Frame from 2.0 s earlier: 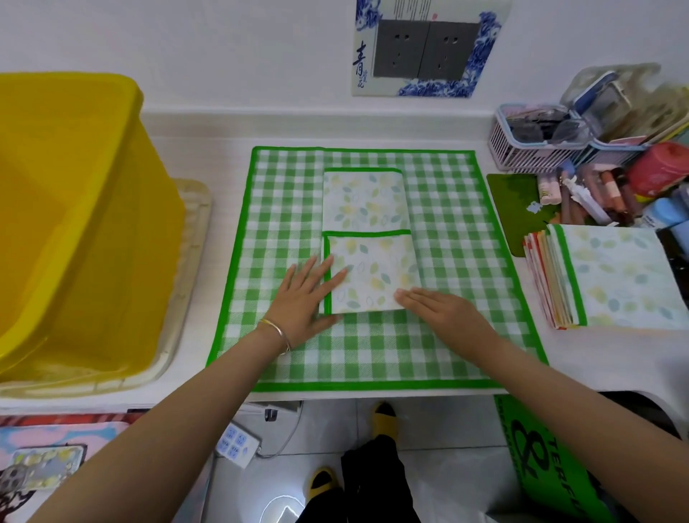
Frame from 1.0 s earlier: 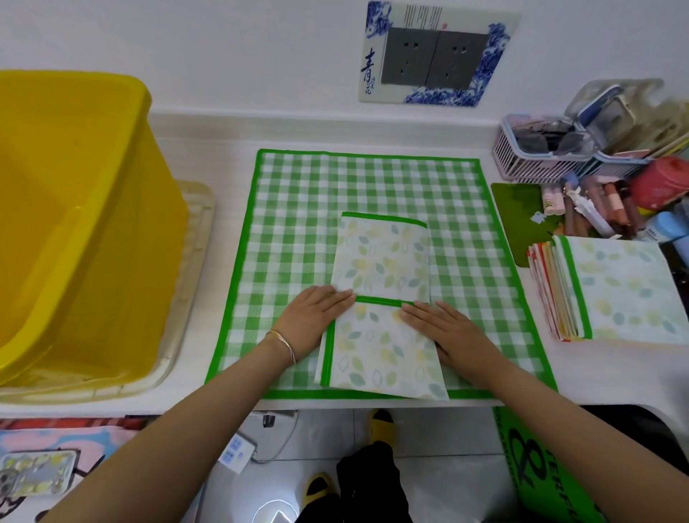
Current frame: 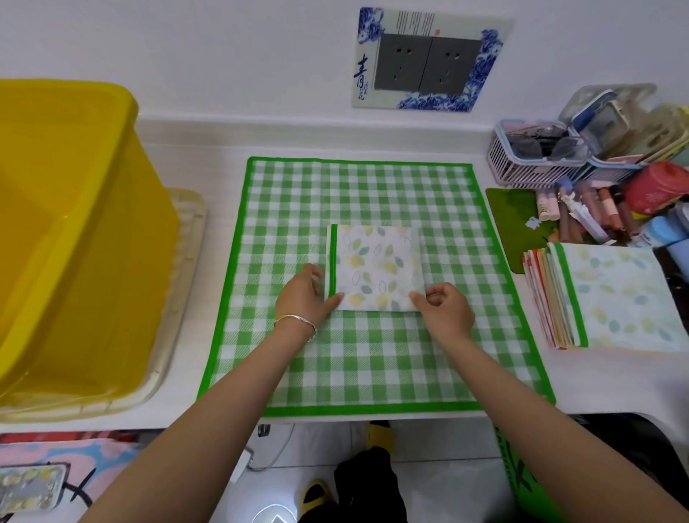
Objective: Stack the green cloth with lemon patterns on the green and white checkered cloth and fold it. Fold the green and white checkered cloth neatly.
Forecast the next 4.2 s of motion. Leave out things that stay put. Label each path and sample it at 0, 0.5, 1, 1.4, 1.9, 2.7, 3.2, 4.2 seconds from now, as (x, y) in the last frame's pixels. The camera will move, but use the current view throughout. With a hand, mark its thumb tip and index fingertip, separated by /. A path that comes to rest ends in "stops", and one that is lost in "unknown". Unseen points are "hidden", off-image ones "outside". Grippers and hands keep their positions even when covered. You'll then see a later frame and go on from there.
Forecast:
lemon-patterned cloth with green trim: (374, 269) (373, 267) (375, 264) (374, 268) (380, 269) (494, 286) (651, 283) (620, 300)
left hand: (343, 292)/(324, 276) (351, 285)/(344, 254) (353, 284)/(341, 253) (352, 284)/(340, 253) (334, 263)/(318, 241) (435, 255)/(427, 248) (587, 243)/(568, 244) (565, 275)/(551, 272)
right hand: (412, 289)/(425, 294) (397, 289)/(420, 269) (366, 279)/(368, 252) (416, 282)/(421, 255) (422, 276)/(433, 259) (548, 271)/(539, 270) outside/(685, 271) (657, 289)/(650, 286)

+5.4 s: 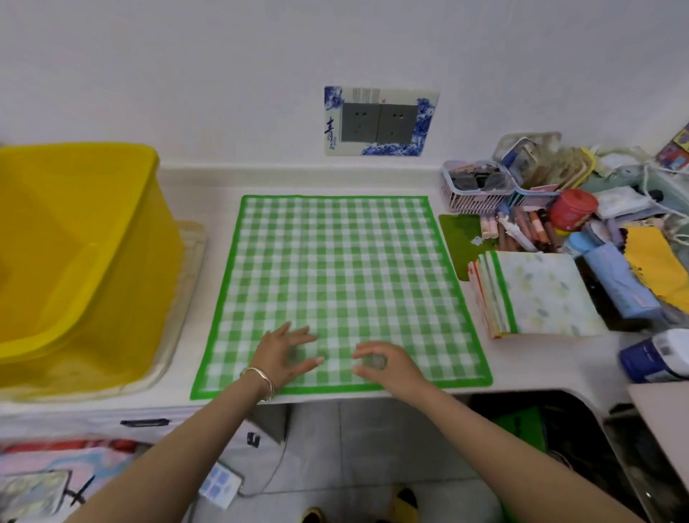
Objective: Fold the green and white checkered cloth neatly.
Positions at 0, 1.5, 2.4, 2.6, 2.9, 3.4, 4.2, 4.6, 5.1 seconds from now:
green and white checkered cloth: (339, 280) (337, 281) (335, 276) (341, 272) (341, 261) (339, 256) stops
left hand: (329, 362)/(318, 336) (317, 394)/(316, 373) (310, 313)/(294, 324) (316, 269)/(308, 279) (315, 248)/(309, 246) (334, 281)/(328, 269) (329, 281)/(322, 260) (330, 280)/(322, 261) (338, 285)/(322, 261)
right hand: (351, 370)/(351, 358) (346, 388)/(341, 379) (357, 325)/(360, 328) (360, 285)/(365, 289) (350, 256)/(353, 254) (349, 251)/(353, 252) (336, 271)/(336, 256) (341, 272)/(340, 255) (411, 269)/(421, 250)

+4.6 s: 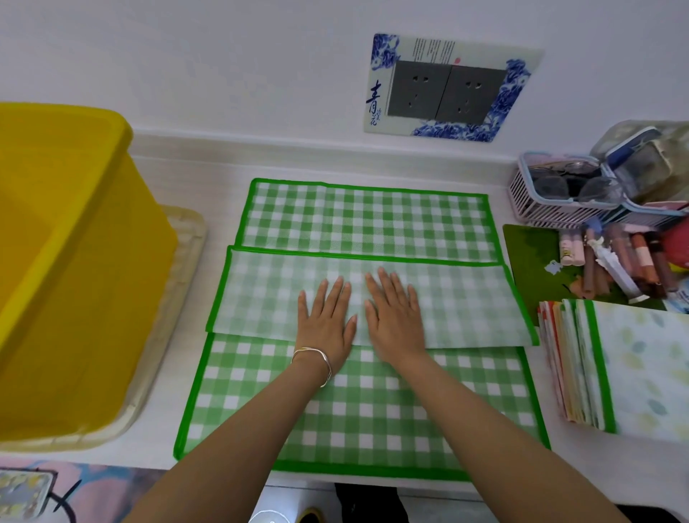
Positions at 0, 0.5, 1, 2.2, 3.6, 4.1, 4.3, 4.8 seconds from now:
green and white checkered cloth: (369, 261) (368, 261) (370, 261) (369, 263) (368, 305) (378, 282) (377, 279) (372, 275)
left hand: (354, 313)/(346, 279) (365, 321)/(346, 280) (364, 320)/(347, 279) (307, 331)/(283, 283) (329, 338)/(290, 343) (342, 256)/(336, 236) (358, 286)/(356, 256) (358, 291)/(353, 262)
right hand: (370, 301)/(370, 273) (462, 303)/(478, 275) (378, 297)/(382, 272) (382, 348)/(373, 315) (400, 347)/(399, 360) (393, 256)/(393, 257) (394, 243)/(394, 245) (382, 247)/(383, 230)

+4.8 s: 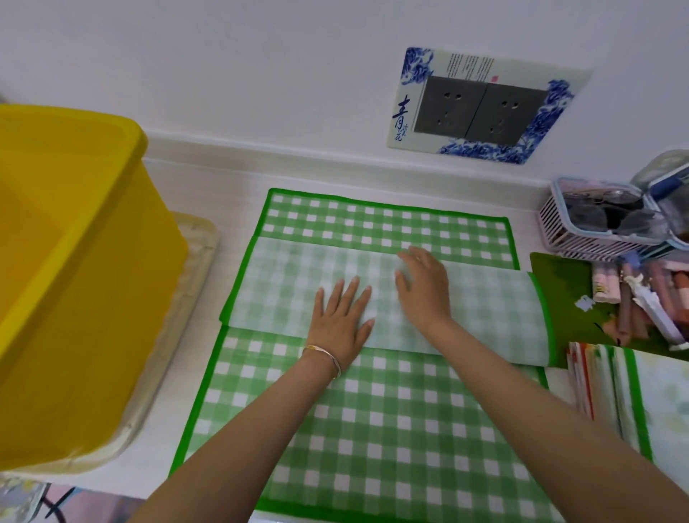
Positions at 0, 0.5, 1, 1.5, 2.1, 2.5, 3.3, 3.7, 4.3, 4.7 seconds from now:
green and white checkered cloth: (388, 300) (387, 300) (385, 300) (386, 300) (391, 303) (386, 300) (364, 309) (375, 345) (380, 358) (379, 356)
left hand: (373, 319)/(368, 284) (374, 318)/(364, 279) (383, 323)/(364, 279) (369, 315)/(364, 280) (285, 306)/(286, 274) (324, 295)/(309, 257) (317, 268)/(307, 270) (331, 363)/(299, 366) (319, 442)/(327, 367) (304, 500)/(335, 404)
right hand: (400, 270)/(401, 252) (388, 306)/(390, 278) (491, 319)/(504, 292) (383, 307)/(392, 280) (383, 312)/(391, 281) (400, 308)/(402, 294) (406, 350)/(416, 330) (429, 340)/(440, 326) (448, 427)/(429, 388) (429, 464)/(381, 439)

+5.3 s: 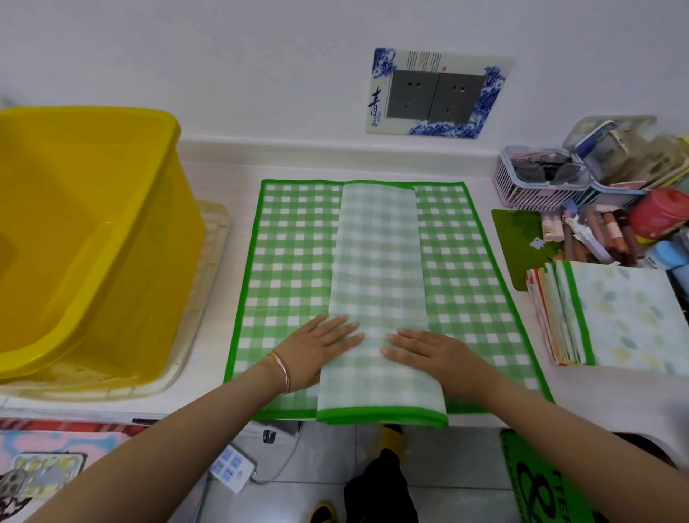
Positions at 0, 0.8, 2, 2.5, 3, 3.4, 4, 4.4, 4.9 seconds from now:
green and white checkered cloth: (379, 289) (379, 282) (380, 251) (380, 249) (379, 250) (379, 260) (388, 299) (388, 310) (388, 306)
left hand: (318, 363)/(361, 330) (329, 318)/(335, 310) (380, 309)/(372, 275) (362, 304)/(359, 274) (352, 306)/(343, 273) (336, 327)/(349, 283) (310, 345)/(374, 329) (336, 354)/(361, 314) (333, 320)/(351, 304)
right hand: (407, 372)/(385, 344) (424, 330)/(421, 325) (403, 300)/(417, 279) (411, 307)/(416, 279) (407, 324)/(400, 300) (422, 337)/(402, 312) (434, 350)/(414, 321) (424, 355)/(407, 322) (425, 325)/(414, 310)

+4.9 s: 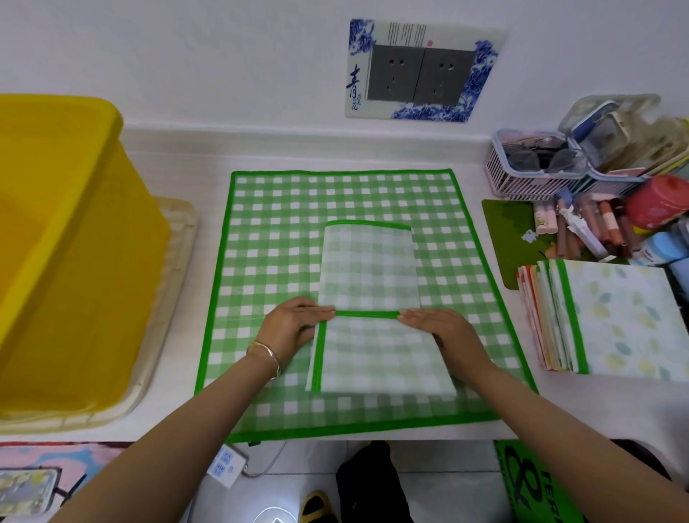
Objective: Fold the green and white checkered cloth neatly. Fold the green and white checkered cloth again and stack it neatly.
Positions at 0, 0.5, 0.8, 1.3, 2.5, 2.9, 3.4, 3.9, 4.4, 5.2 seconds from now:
green and white checkered cloth: (370, 312) (372, 261) (369, 267) (369, 266) (371, 267) (380, 296) (499, 300) (653, 311) (619, 321) (637, 328)
left hand: (313, 327)/(331, 310) (332, 297)/(320, 298) (333, 288)/(317, 281) (351, 278)/(344, 250) (338, 257)/(311, 253) (336, 279)/(328, 285) (436, 269)/(436, 273) (596, 282)/(565, 265) (569, 301)/(551, 289) (496, 290)/(491, 286)
right hand: (410, 333)/(398, 315) (406, 293)/(414, 304) (405, 286)/(421, 287) (401, 287)/(420, 279) (418, 261)/(425, 258) (415, 281)/(414, 287) (555, 281)/(545, 287) outside (670, 311)/(665, 306) (646, 285)/(661, 269)

